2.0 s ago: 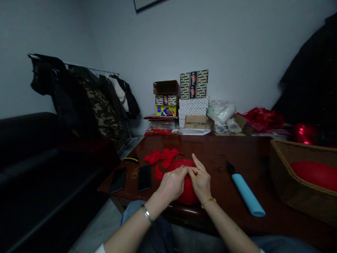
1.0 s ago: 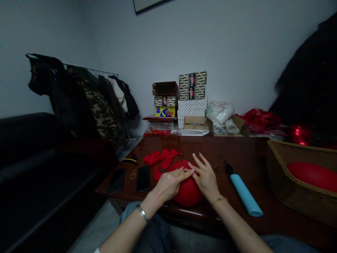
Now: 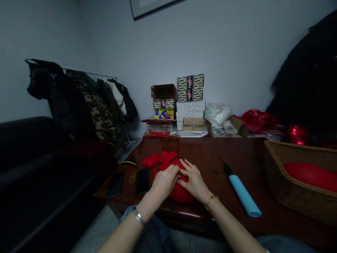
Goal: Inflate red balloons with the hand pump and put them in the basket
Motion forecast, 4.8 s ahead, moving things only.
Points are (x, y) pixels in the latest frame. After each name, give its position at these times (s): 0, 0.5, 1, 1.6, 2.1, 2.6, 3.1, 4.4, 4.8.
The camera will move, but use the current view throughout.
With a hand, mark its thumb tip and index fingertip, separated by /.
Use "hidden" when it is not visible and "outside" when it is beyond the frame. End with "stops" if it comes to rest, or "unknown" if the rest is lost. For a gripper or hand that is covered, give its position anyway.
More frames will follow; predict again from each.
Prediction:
inflated red balloon: (182, 182) (177, 177) (177, 178) (179, 179) (179, 181) (178, 183) (178, 185) (177, 191) (178, 190)
left hand: (177, 175)/(179, 174) (177, 177)/(179, 176) (173, 178)/(177, 178) (174, 176)/(178, 175) (175, 180)/(182, 180) (177, 182)/(180, 181) (175, 178)/(176, 179) (168, 179)/(171, 186) (174, 173)/(174, 164)
right hand: (179, 180)/(175, 169) (180, 180)/(175, 174) (178, 180)/(175, 178) (180, 180)/(176, 183) (182, 182)/(174, 182) (181, 183)/(174, 185) (176, 184)/(174, 186) (178, 180)/(174, 179) (181, 178)/(177, 175)

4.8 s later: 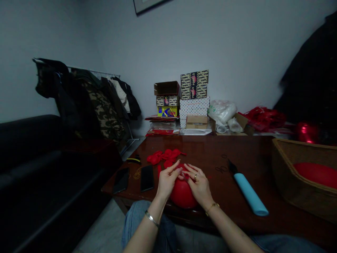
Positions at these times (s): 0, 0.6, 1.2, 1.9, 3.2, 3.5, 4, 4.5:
inflated red balloon: (184, 187) (185, 186) (189, 188) (191, 188) (186, 181) (184, 182) (183, 180) (183, 179)
left hand: (180, 170)/(179, 161) (189, 177)/(189, 170) (189, 180)/(193, 180) (189, 177)/(191, 177) (182, 168)/(182, 169) (180, 167)/(180, 169) (182, 173)/(183, 169) (181, 176)/(185, 172)
right hand: (186, 175)/(182, 172) (189, 177)/(183, 171) (194, 173)/(185, 167) (197, 171)/(192, 173) (189, 164)/(189, 160) (183, 172)/(182, 165) (183, 172)/(182, 172) (184, 174)/(183, 174)

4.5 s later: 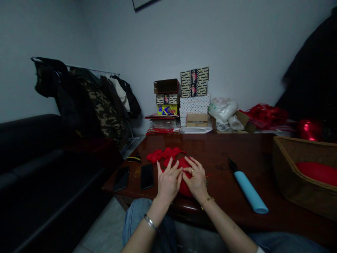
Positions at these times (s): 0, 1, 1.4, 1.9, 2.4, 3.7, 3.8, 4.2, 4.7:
left hand: (181, 174)/(185, 170) (179, 175)/(184, 171) (180, 176)/(184, 173) (180, 175)/(183, 172) (180, 176)/(184, 173) (176, 171)/(177, 169) (177, 172)/(178, 169) (181, 177)/(181, 164) (183, 172)/(187, 165)

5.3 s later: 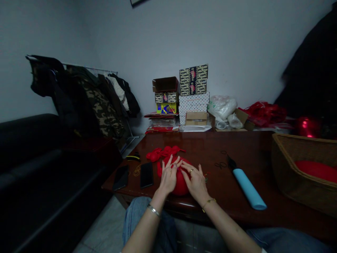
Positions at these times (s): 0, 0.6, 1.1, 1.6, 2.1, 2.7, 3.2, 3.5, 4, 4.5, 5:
inflated red balloon: (181, 176) (181, 177) (182, 176) (184, 175) (194, 167) (214, 155) (238, 146) (252, 142) (298, 134) outside outside
left hand: (176, 164)/(184, 160) (178, 166)/(184, 160) (176, 167)/(182, 160) (178, 168)/(184, 160) (192, 165)/(196, 154) (217, 155)/(222, 146) (242, 148)/(247, 138) unknown
right hand: (184, 172)/(180, 166) (186, 171)/(179, 167) (188, 173)/(189, 164) (184, 188)/(191, 160) (195, 180)/(201, 154) (218, 169)/(226, 145) unknown

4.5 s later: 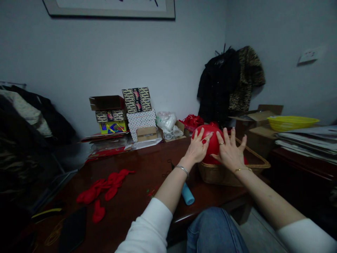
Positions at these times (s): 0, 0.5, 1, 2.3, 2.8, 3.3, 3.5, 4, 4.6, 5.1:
inflated red balloon: (209, 143) (214, 144) (215, 147) (209, 149) (206, 151) stops
left hand: (209, 141)/(213, 133) (214, 141)/(217, 134) (213, 143)/(214, 137) (206, 148)/(203, 141) unknown

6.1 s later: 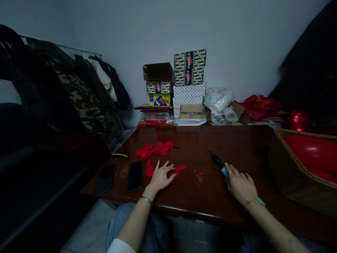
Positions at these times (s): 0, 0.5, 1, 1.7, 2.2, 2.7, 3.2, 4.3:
blue hand pump: (237, 181) (236, 183) (236, 183) (236, 181) (236, 182) (236, 181) (222, 184) (222, 187)
deflated red balloon: (177, 171) (166, 160) stops
deflated red balloon: (149, 169) (149, 167) (152, 163) (193, 171) (182, 158) (182, 157) (182, 155) (188, 158)
left hand: (175, 175)/(176, 170) (164, 166)/(162, 161) (152, 166)/(152, 161) (189, 165)/(194, 167) (187, 158)/(183, 157) (187, 159)/(186, 162) (181, 153)/(182, 151) (193, 155)/(196, 157)
right hand: (229, 177)/(227, 164) (229, 179)/(226, 166) (229, 178)/(225, 165) (229, 179)/(225, 165) (230, 178)/(225, 165) (228, 178)/(224, 164) (217, 184)/(209, 167) (216, 184)/(211, 167)

